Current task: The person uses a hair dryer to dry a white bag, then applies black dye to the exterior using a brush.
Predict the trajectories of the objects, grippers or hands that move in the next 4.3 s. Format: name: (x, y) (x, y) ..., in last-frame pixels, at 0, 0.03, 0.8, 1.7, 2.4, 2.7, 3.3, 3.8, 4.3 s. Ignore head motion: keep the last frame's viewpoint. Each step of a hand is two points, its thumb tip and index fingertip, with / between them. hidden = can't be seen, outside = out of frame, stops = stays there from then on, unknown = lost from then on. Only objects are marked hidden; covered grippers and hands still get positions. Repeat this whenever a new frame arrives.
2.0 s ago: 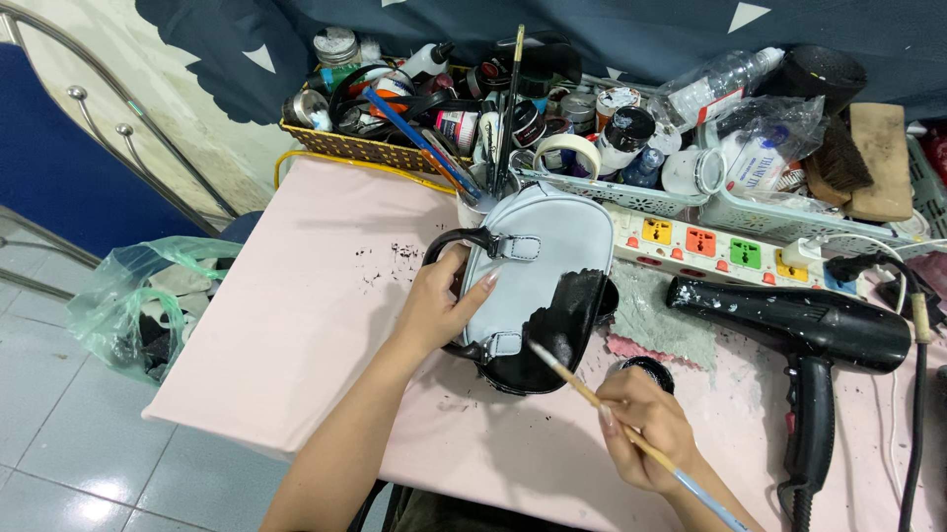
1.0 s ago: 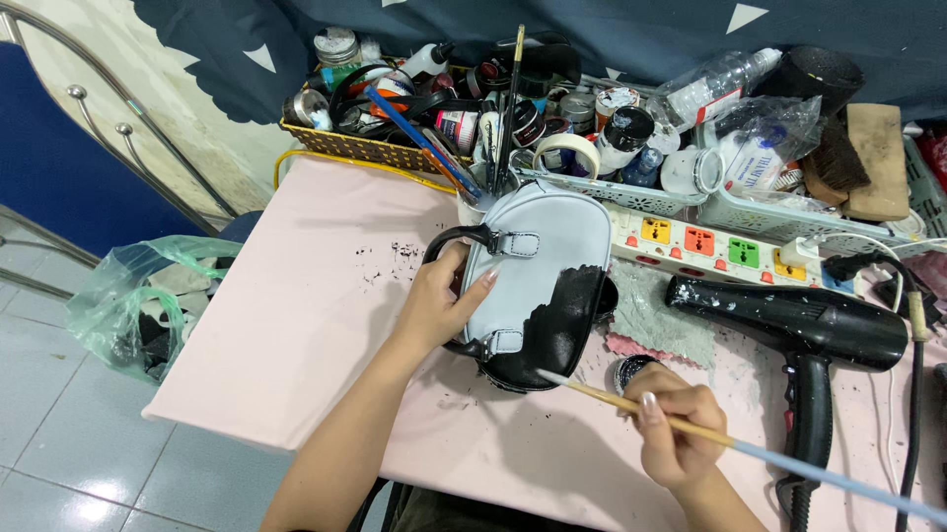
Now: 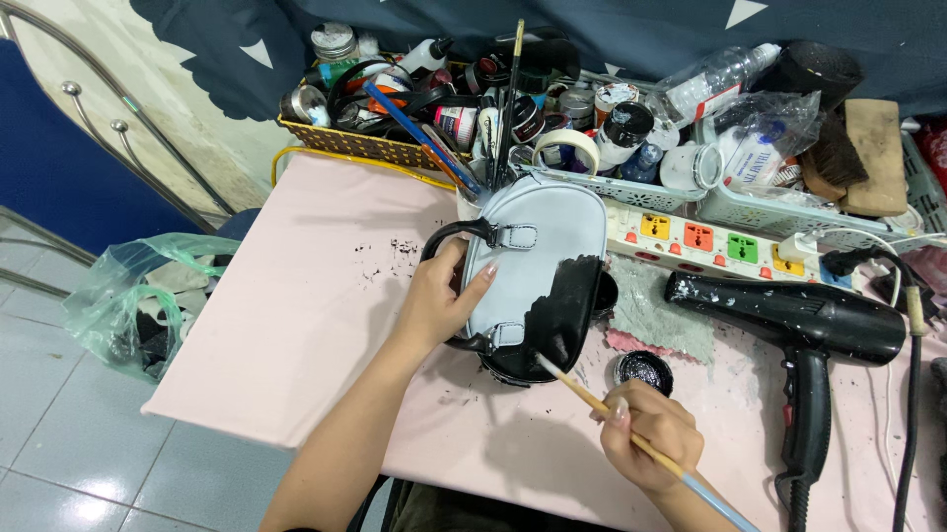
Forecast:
paintbrush with wood and light blue handle: (651, 451) (648, 449) (673, 447) (624, 461) (600, 461) (600, 464) (619, 454) (614, 464) (654, 450)
right hand: (616, 396)/(630, 417) (613, 398)/(627, 421) (631, 385)/(641, 411) (592, 412)/(609, 433) (578, 414)/(602, 440) (578, 414)/(605, 445) (593, 399)/(615, 433) (593, 415)/(612, 438) (631, 401)/(639, 422)

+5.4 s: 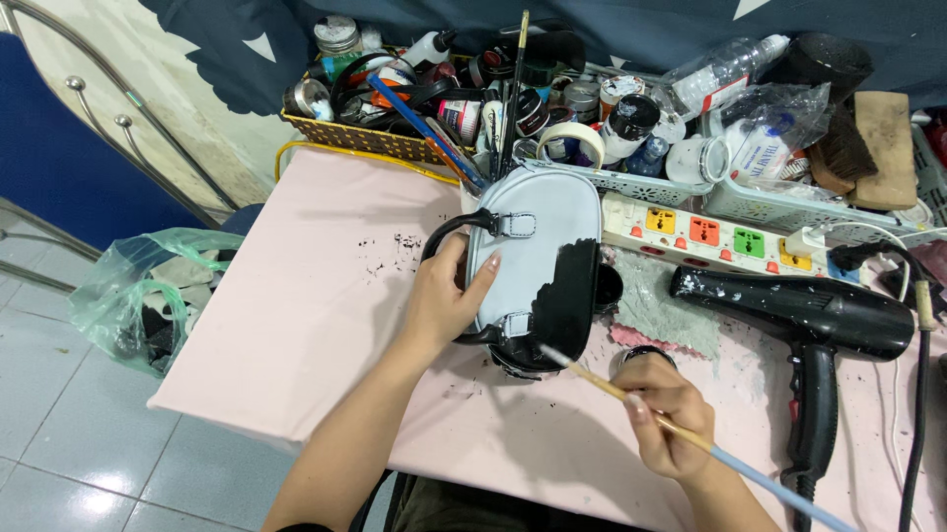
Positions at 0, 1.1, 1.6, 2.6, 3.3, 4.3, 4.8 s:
paintbrush with wood and light blue handle: (691, 437) (658, 428) (653, 431) (631, 435) (622, 414) (667, 415) (654, 432)
right hand: (626, 394)/(643, 398) (612, 395)/(628, 394) (608, 398)/(620, 400) (584, 402)/(596, 402) (583, 379)/(594, 381) (613, 359)/(626, 375) (606, 377)/(620, 396)

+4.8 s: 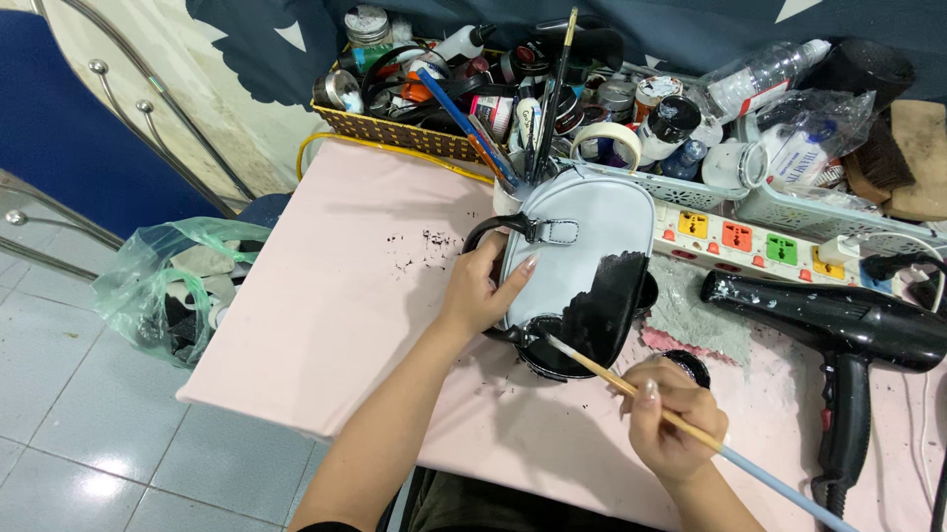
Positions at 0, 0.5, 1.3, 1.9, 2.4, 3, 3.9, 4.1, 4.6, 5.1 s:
paintbrush with wood and light blue handle: (700, 434) (706, 436) (666, 441) (664, 457) (666, 454) (664, 445) (668, 445) (680, 454) (700, 447) (687, 443)
right hand: (649, 378)/(663, 397) (653, 382)/(665, 395) (633, 397)/(650, 410) (626, 410)/(639, 426) (636, 414)/(648, 426) (625, 403)/(640, 412) (638, 408)/(652, 412) (632, 406)/(644, 419) (655, 381)/(663, 409) (644, 389)/(660, 407)

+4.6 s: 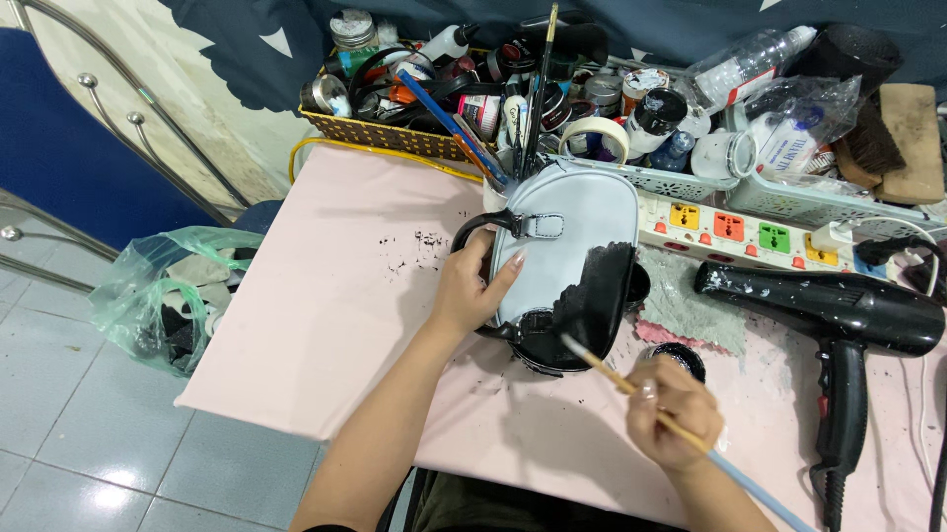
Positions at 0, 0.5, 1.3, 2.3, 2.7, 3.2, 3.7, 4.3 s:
paintbrush with wood and light blue handle: (692, 439) (680, 435) (715, 428) (732, 416) (734, 421) (733, 433) (705, 432) (720, 431)
right hand: (647, 375)/(656, 401) (636, 383)/(652, 400) (659, 372)/(666, 392) (651, 351)/(661, 369) (658, 354)/(668, 373) (662, 366)/(676, 382) (650, 363)/(667, 391) (673, 361)/(682, 387)

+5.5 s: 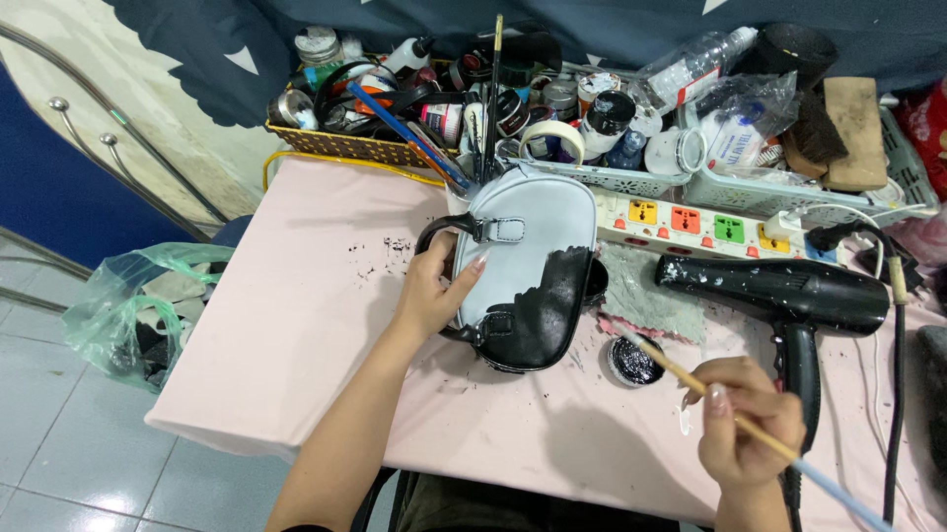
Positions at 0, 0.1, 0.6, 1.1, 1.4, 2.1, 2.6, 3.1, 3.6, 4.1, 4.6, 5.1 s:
paintbrush with wood and light blue handle: (759, 434) (745, 442) (798, 409) (674, 419) (652, 414) (649, 415) (642, 410) (632, 414) (636, 413) (636, 405) (652, 410) (655, 408)
right hand: (715, 380)/(740, 389) (704, 388)/(727, 396) (721, 347)/(746, 356) (621, 370)/(641, 373) (608, 374)/(624, 377) (607, 376)/(625, 381) (599, 377)/(617, 380) (595, 379)/(611, 381) (588, 375)/(605, 380) (592, 375)/(606, 378) (618, 368)/(632, 375) (612, 366)/(624, 369)

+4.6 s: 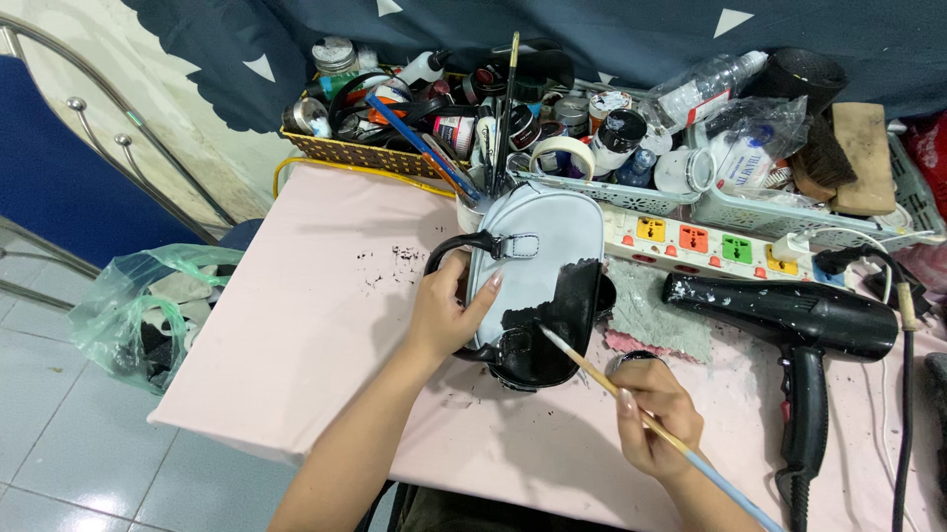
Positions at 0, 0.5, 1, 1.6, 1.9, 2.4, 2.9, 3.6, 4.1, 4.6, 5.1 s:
paintbrush with wood and light blue handle: (661, 433) (664, 431) (650, 430) (662, 430) (658, 424) (657, 410) (652, 415) (728, 415) (720, 417) (703, 415) (751, 374)
right hand: (627, 389)/(642, 396) (621, 387)/(634, 390) (614, 384)/(628, 393) (616, 380)/(630, 383) (617, 374)/(631, 377) (622, 373)/(634, 375) (622, 373)/(636, 379) (661, 359)/(679, 367) (631, 352)/(645, 357) (634, 358)/(649, 365) (672, 331)/(678, 342)

